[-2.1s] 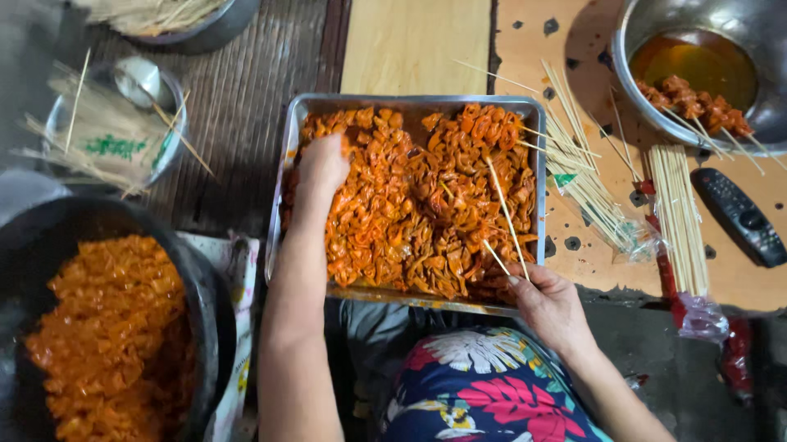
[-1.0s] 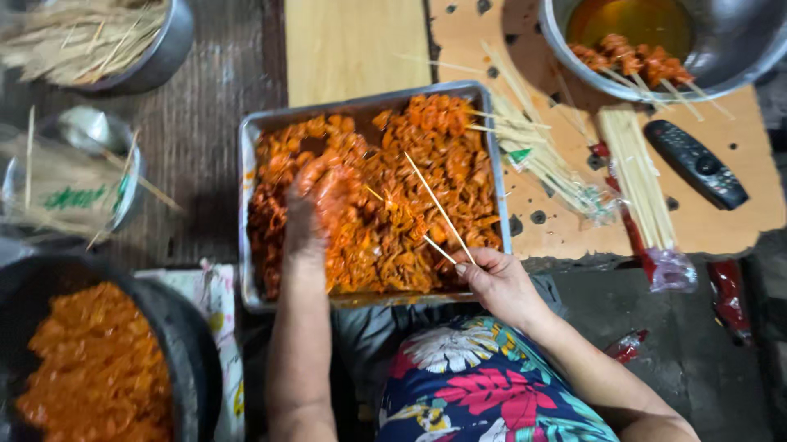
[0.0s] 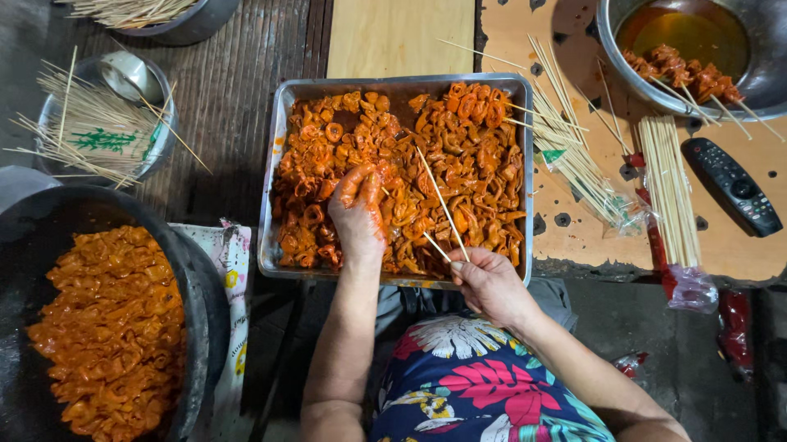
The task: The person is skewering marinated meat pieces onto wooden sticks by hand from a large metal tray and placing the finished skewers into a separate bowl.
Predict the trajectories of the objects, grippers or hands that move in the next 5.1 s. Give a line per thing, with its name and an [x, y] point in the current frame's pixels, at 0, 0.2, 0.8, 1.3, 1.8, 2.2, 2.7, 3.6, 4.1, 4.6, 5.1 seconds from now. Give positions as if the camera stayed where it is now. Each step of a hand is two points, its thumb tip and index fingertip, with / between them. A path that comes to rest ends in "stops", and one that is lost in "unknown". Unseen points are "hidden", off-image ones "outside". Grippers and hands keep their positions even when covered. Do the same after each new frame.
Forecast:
wooden skewer with marinated meat: [412, 220] [400, 219] [411, 204] [413, 210] [404, 215] [406, 219] [404, 228] [463, 195] outside [776, 87] [776, 87]
wooden skewer: [443, 204] [430, 203] [448, 194] [449, 198] [442, 204] [441, 206] [430, 216] [480, 187] outside [708, 141] [565, 208]
left hand: [373, 178]/[367, 166] [370, 184]/[365, 174] [375, 196]/[383, 195] [382, 181]/[373, 156] [366, 179]/[365, 165] [361, 185]/[363, 171] [363, 200]/[370, 186] [362, 213]/[351, 182] [362, 213]/[359, 194] [328, 178]/[322, 160] [368, 138]/[371, 132]
right hand: [458, 263]/[449, 261] [445, 261]/[436, 259] [455, 252]/[449, 248] [461, 257]/[453, 254] [456, 260]/[449, 256] [457, 262]/[451, 258] [457, 271]/[450, 263] [498, 259]/[492, 260] outside outside/[784, 211] [577, 255]/[564, 248]

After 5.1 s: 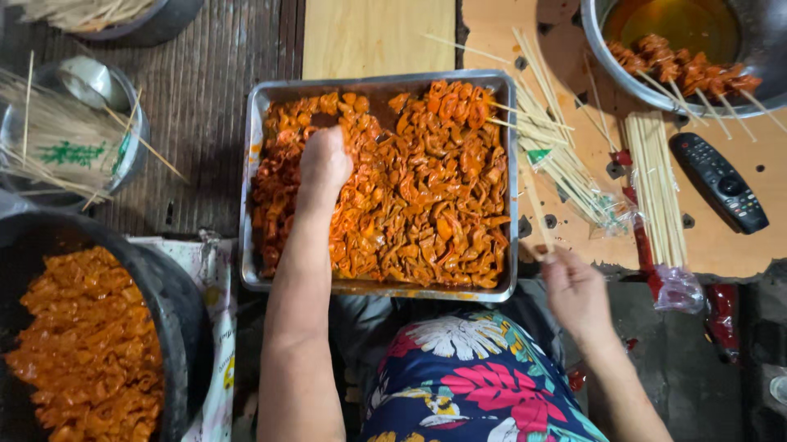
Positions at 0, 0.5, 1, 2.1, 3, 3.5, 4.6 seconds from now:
wooden skewer: [537, 211] [496, 201] [475, 217] [402, 234] [406, 240] [422, 226] [396, 236]
left hand: [338, 147]/[341, 140] [332, 183]/[337, 167] [310, 142]/[309, 134] [341, 187]/[336, 177] [396, 235]/[398, 217] [314, 158]/[318, 150] [390, 229]/[387, 217]
right hand: [550, 258]/[539, 251] [517, 260]/[507, 251] [503, 271]/[495, 264] [446, 284]/[434, 270] [435, 278]/[421, 267] [457, 272]/[442, 262] [435, 279]/[420, 272]

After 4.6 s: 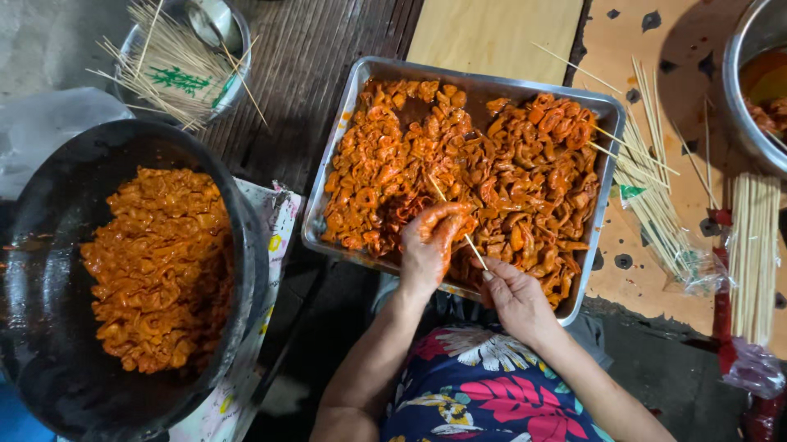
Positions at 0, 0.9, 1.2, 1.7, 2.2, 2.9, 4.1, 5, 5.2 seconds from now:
wooden skewer: [460, 225] [431, 237] [431, 239] [436, 239] [441, 235] [481, 221] [448, 229] [454, 219] [458, 221]
left hand: [459, 216]/[459, 204] [362, 189]/[366, 176] [377, 187]/[373, 174] [398, 198]/[397, 186] [427, 215]/[427, 201] [405, 133]/[406, 127] [421, 183]/[422, 174] [439, 178]/[445, 181] [440, 184]/[450, 186]
right hand: [487, 277]/[472, 266] [473, 285]/[458, 271] [473, 289]/[459, 273] [474, 284]/[458, 268] [475, 283]/[460, 272] [508, 277]/[494, 265] [480, 279]/[464, 273] [477, 273]/[462, 266] [478, 273]/[462, 266]

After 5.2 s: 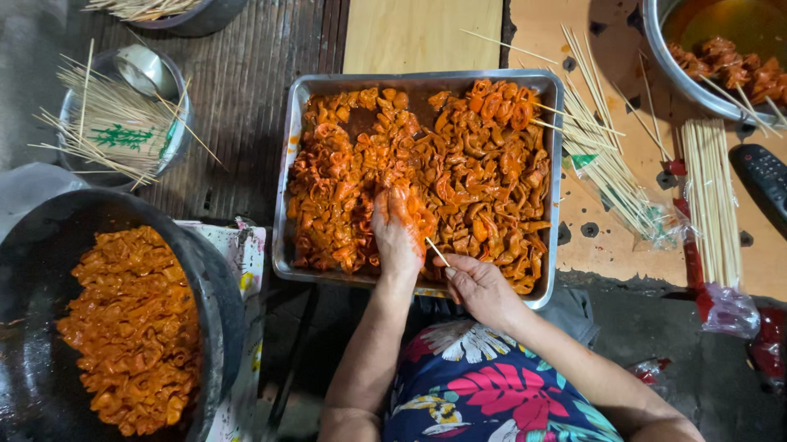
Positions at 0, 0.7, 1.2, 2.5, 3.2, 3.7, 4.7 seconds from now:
wooden skewer: [418, 223] [459, 211] [432, 213] [416, 219] [728, 105] outside [546, 97]
left hand: [391, 191]/[403, 191] [375, 128]/[377, 120] [377, 164]/[375, 148] [389, 186]/[394, 184] [416, 213]/[403, 182] [371, 229]/[364, 211] [380, 219]/[372, 205]
right hand: [449, 271]/[433, 266] [496, 270]/[484, 254] [473, 268]/[465, 252] [448, 271]/[436, 259] [705, 222]/[708, 201] [786, 81]/[783, 64] [607, 132]/[595, 121]

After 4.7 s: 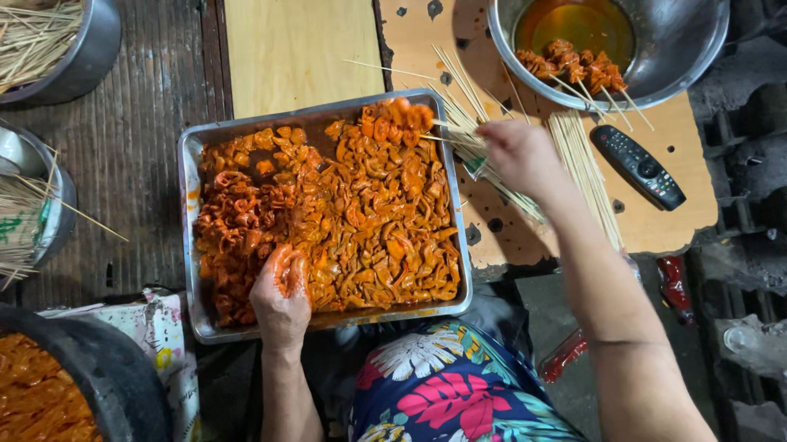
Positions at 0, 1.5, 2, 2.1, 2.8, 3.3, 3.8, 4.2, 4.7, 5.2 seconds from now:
red plastic pack of skewers: [588, 184] [588, 184] [588, 184] [588, 184] [574, 231] [518, 305] [537, 308] [535, 317] [616, 258] [602, 224]
bunch of bare wooden skewers: hidden hidden hidden hidden hidden hidden hidden [488, 232] [408, 156] [421, 260]
left hand: [297, 261]/[287, 248] [321, 246]/[310, 232] [311, 258]/[303, 245] [313, 258]/[302, 245] [384, 236]/[376, 218] [488, 221]/[492, 209] [491, 183]/[497, 172] [472, 185]/[470, 199] [354, 88]/[357, 114] [408, 212]/[415, 203]
right hand: [490, 140]/[478, 131] [537, 182]/[530, 176] [511, 198]/[512, 197] [517, 191]/[520, 188] [569, 215]/[576, 210] [500, 293]/[507, 263] [519, 301]/[514, 277] [508, 305]/[505, 279] [583, 229]/[596, 222] [450, 279]/[443, 257]

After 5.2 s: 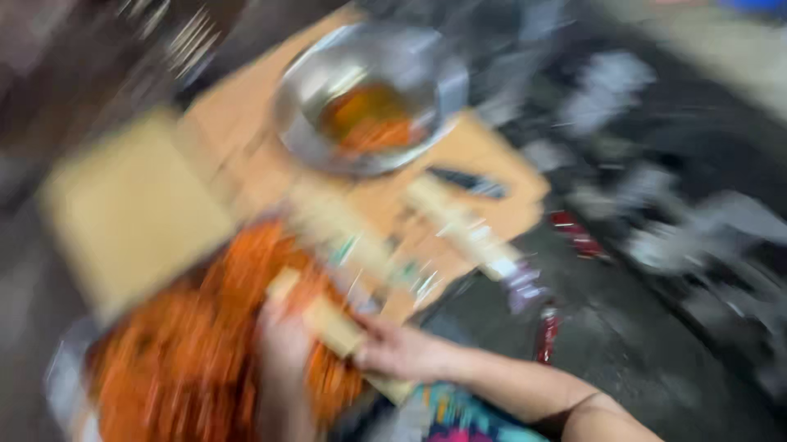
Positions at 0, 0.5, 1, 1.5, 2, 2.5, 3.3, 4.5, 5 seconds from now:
bunch of bare wooden skewers: [334, 329] [349, 277] [362, 279] [346, 284] [362, 275] [344, 280] [305, 305] [316, 301] [321, 293]
left hand: [307, 292]/[310, 281] [174, 335]/[169, 322] [208, 304]/[207, 289] [181, 348]/[184, 343] [217, 307]/[222, 297] [234, 300]/[236, 289] [233, 329]/[220, 310] [187, 336]/[187, 333] [156, 336]/[147, 307]
right hand: [360, 333]/[351, 316] [370, 328]/[358, 331] [385, 325]/[384, 332] [374, 327]/[373, 329] [384, 318]/[382, 321] [372, 320]/[375, 325] [342, 346]/[337, 348] [352, 341]/[349, 342] [356, 335]/[351, 336]

